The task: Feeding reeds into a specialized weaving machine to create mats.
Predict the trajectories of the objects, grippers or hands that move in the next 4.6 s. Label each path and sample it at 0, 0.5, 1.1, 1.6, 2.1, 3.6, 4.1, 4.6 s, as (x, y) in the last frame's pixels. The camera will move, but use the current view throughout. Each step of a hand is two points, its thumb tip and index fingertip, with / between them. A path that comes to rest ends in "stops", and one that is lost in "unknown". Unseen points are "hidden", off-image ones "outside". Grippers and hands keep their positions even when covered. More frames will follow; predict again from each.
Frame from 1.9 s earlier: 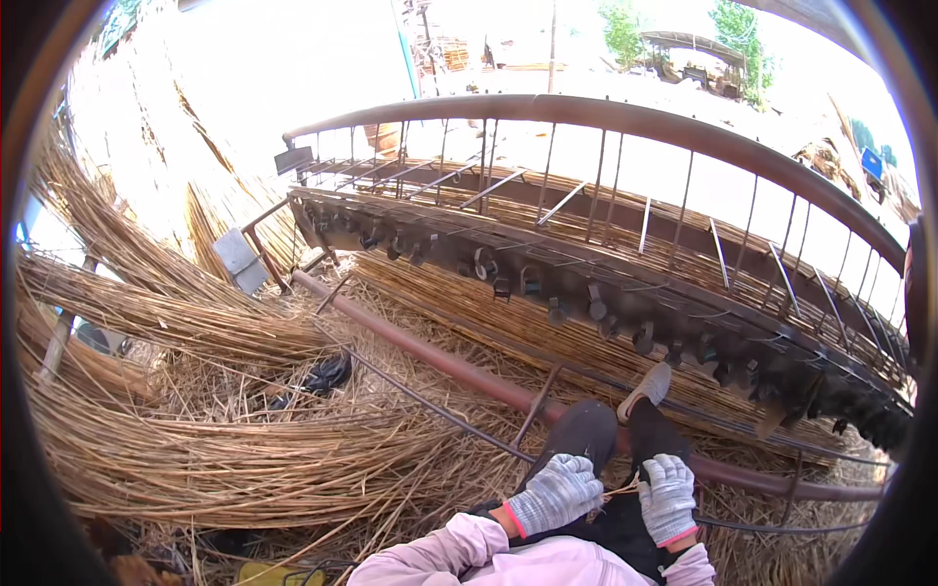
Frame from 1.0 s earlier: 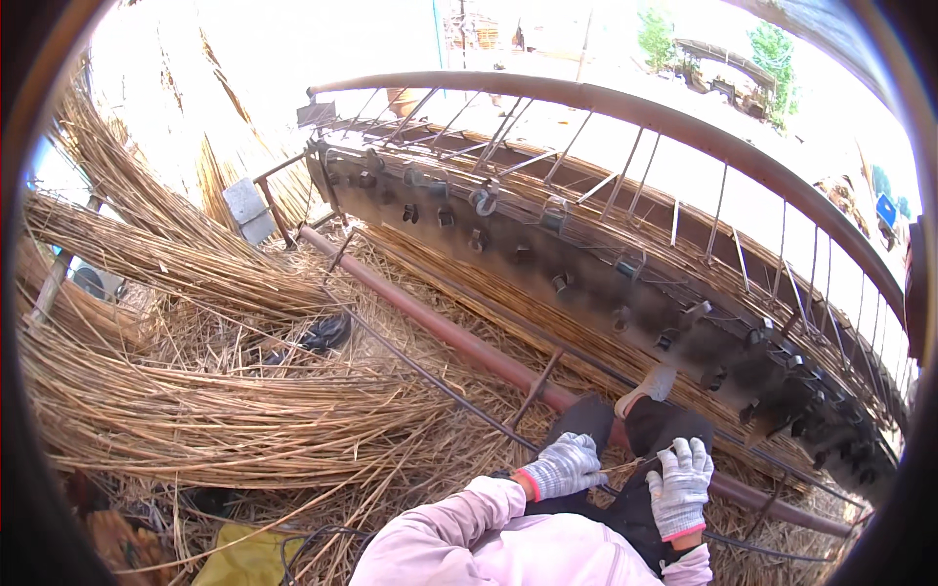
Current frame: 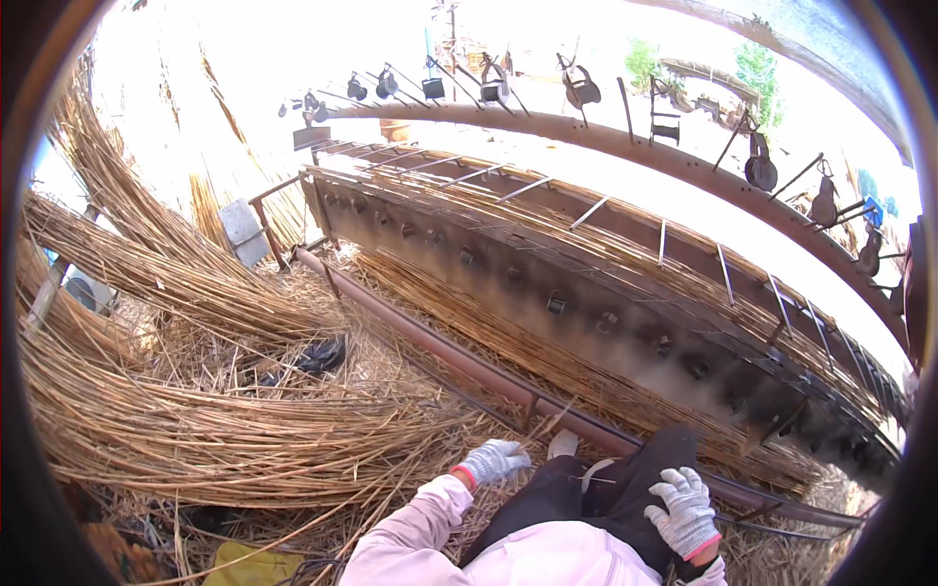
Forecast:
short reed stick: (547, 426) (409, 386) (368, 328) (407, 233) (384, 176) (387, 168) (359, 187) (389, 167)
left hand: (529, 461)/(525, 460) (421, 422)/(428, 423) (390, 359)/(396, 353) (423, 239)/(429, 240) (396, 177)/(397, 175) (406, 172)/(406, 172) (366, 192)/(363, 189) (394, 165)/(396, 172)
right hand: (653, 513)/(660, 492) (708, 411)/(708, 396) (598, 202)/(593, 200) (513, 209)/(538, 216) (523, 222)/(554, 223) (542, 229)/(559, 232) (513, 207)/(536, 211) (518, 209)/(537, 214)

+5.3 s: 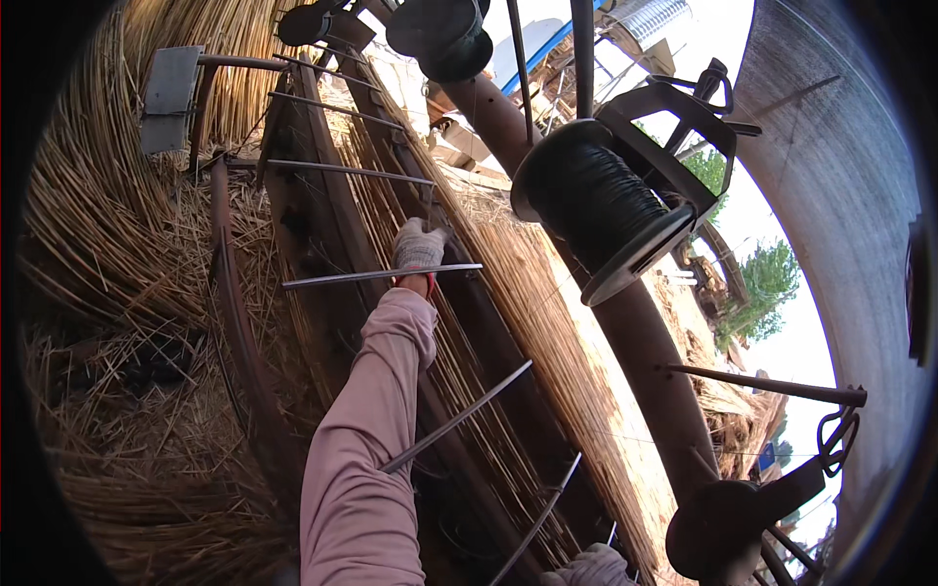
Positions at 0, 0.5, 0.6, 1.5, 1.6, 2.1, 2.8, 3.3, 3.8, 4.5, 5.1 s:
short reed stick: (429, 205) (420, 219) (429, 212) (415, 215) (423, 213) (404, 194) (316, 365) hidden hidden hidden hidden
left hand: (453, 222)/(430, 227) (434, 231)/(423, 237) (438, 231)/(425, 235) (425, 233)/(415, 241) (430, 234)/(418, 238) (417, 223)/(411, 231) (238, 351)/(240, 352) outside (336, 516)/(337, 494) (444, 317)/(431, 317) (306, 321)/(293, 300)
right hand: (549, 575)/outside (550, 577)/outside (551, 577)/outside (546, 575)/outside (547, 575)/outside (546, 578)/outside (548, 556)/(565, 572) (540, 562)/(556, 571) (534, 559)/(552, 564) (532, 569)/(553, 582) (537, 569)/(555, 582)

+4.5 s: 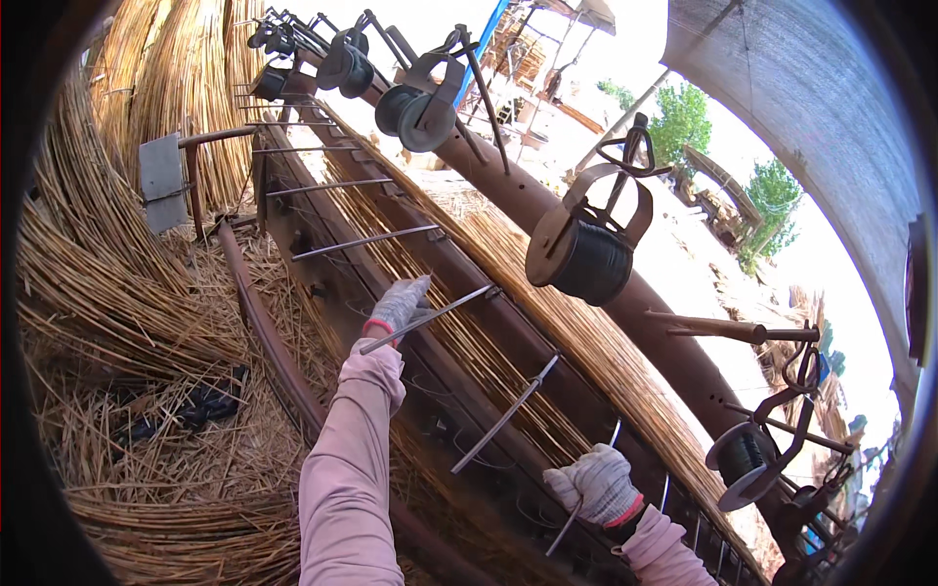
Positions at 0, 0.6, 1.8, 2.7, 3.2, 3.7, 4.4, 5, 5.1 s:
left hand: (427, 278)/(421, 285) (324, 313)/(311, 300) outside outside outside unknown

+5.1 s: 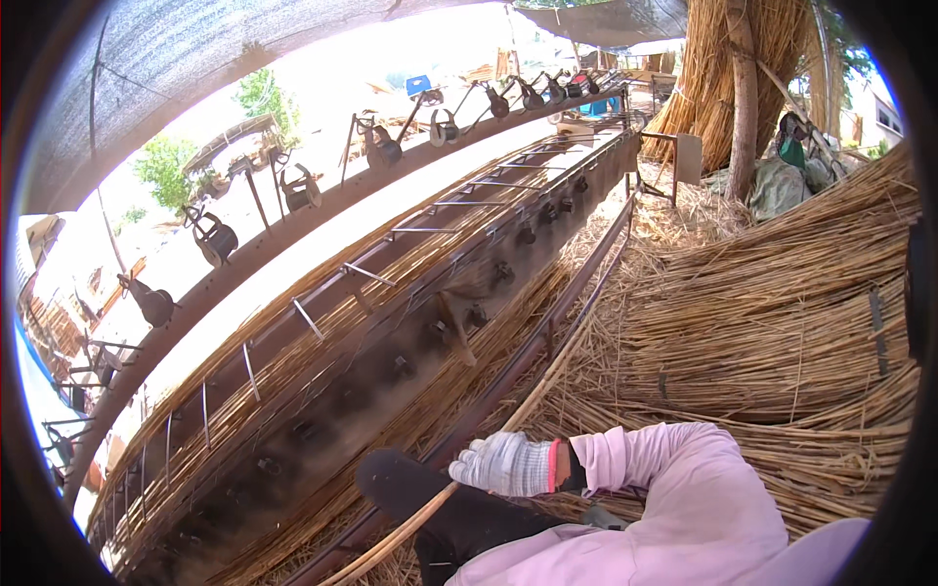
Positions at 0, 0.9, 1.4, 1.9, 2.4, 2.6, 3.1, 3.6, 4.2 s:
pair of long reeds: (451, 491) (254, 545) outside outside (379, 581) (379, 574) (350, 435) (332, 469) (542, 445)
left hand: outside (223, 528)/(229, 527) unknown
right hand: (481, 478)/(464, 469) (592, 373)/(595, 368) (534, 410)/(542, 396) (447, 460)/(455, 448) unknown

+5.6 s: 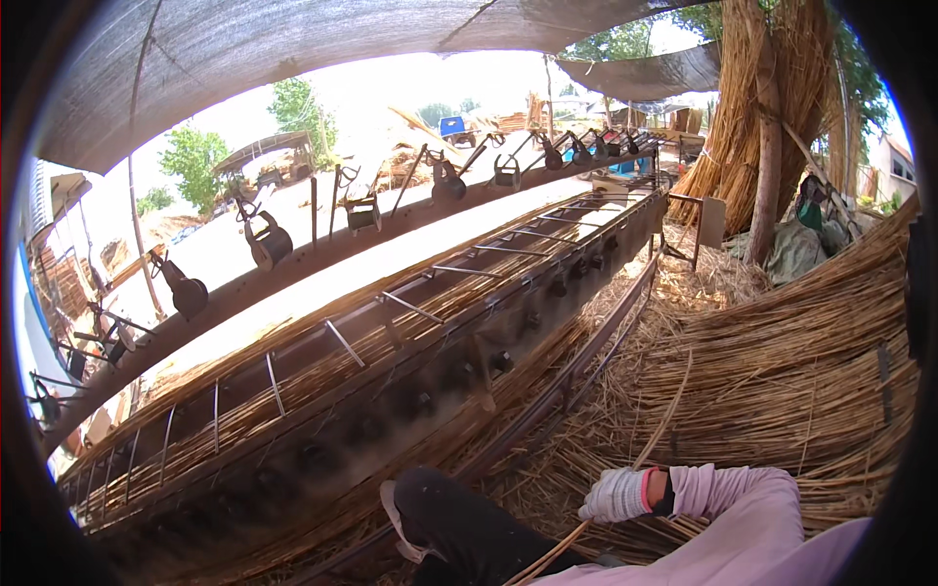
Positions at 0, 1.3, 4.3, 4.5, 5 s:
pair of long reeds: (594, 516) (582, 459) (341, 395) (245, 467) hidden
right hand: (600, 520)/(594, 516) (601, 443)/(594, 433) (439, 322)/(441, 317) (460, 320)/(443, 304) (390, 441)/(357, 434)

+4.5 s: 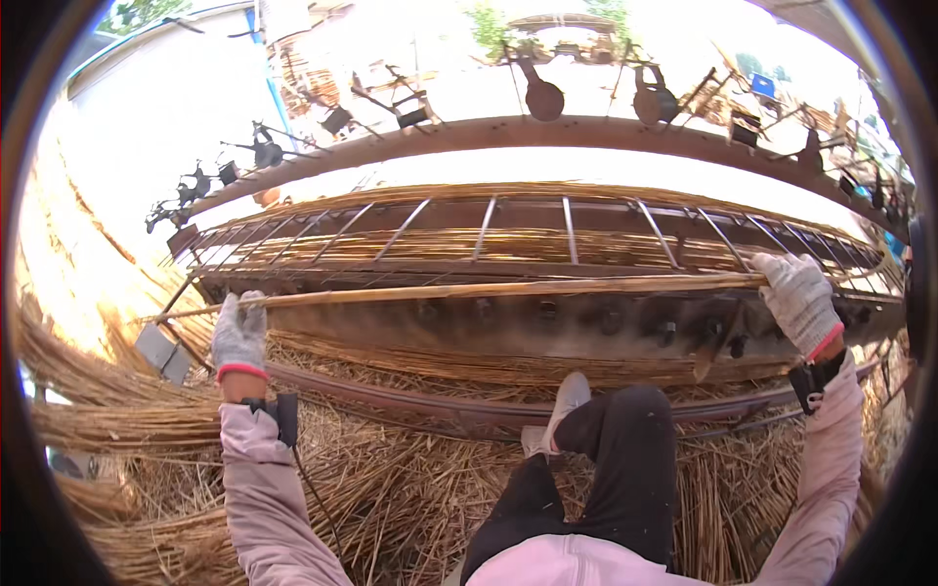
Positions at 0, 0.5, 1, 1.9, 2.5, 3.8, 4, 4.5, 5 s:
left hand: (228, 291)/(239, 289) (377, 263)/(383, 254) (537, 493)/(536, 476) (527, 505)/(528, 480) (535, 483)/(536, 471) (521, 497)/(522, 483) (519, 504)/(521, 494) (508, 499)/(510, 493) (506, 458)/(511, 452)
right hand: (767, 286)/(763, 260) (651, 350)/(634, 324) (635, 461)/(630, 426) (592, 472)/(592, 437) (637, 470)/(631, 460) outside outside (793, 559)/(796, 558) (809, 511)/(811, 509)

